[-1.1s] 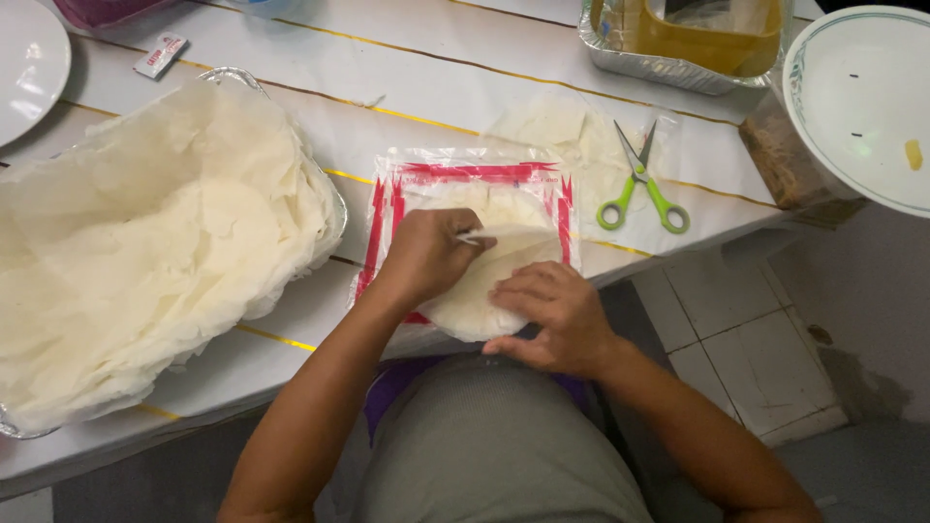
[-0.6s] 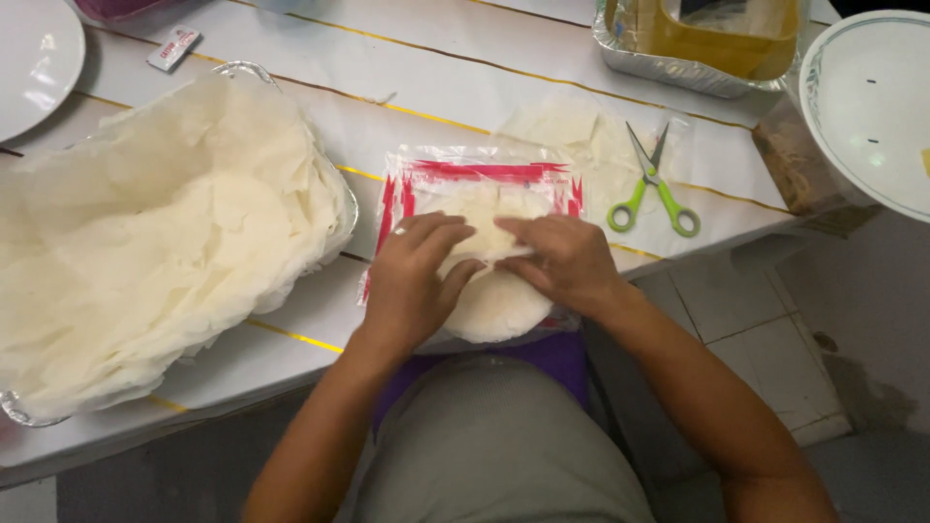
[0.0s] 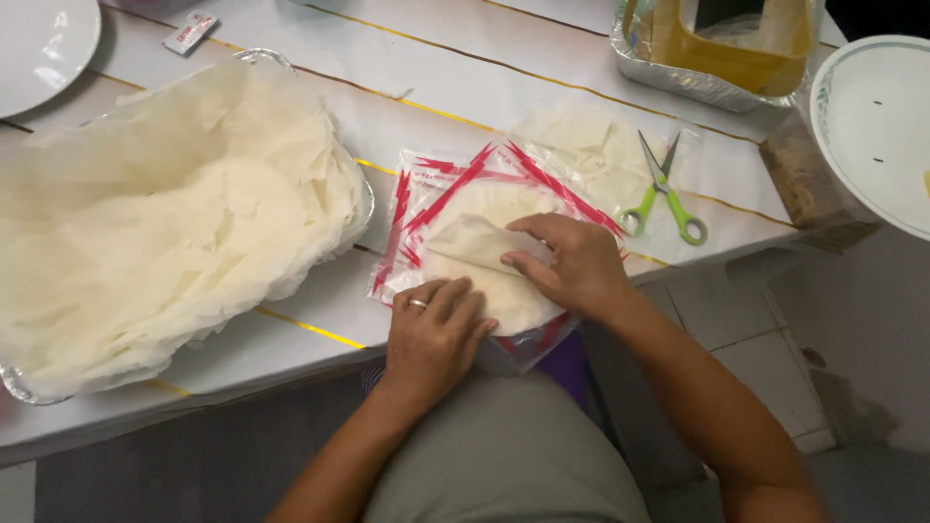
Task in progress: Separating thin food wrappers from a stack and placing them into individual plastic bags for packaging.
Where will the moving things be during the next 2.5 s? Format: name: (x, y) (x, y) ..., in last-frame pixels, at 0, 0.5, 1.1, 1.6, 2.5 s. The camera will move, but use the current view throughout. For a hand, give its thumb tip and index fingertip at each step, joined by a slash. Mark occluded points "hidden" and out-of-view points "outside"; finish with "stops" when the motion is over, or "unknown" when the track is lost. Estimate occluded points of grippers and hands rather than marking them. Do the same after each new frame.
thin round food wrapper: (484, 241) (472, 241) (488, 240) (490, 239) (479, 263)
right hand: (511, 254)/(512, 228) (479, 240)/(482, 236) (494, 221)/(503, 221) (499, 218)/(511, 220) (475, 249)/(484, 244)

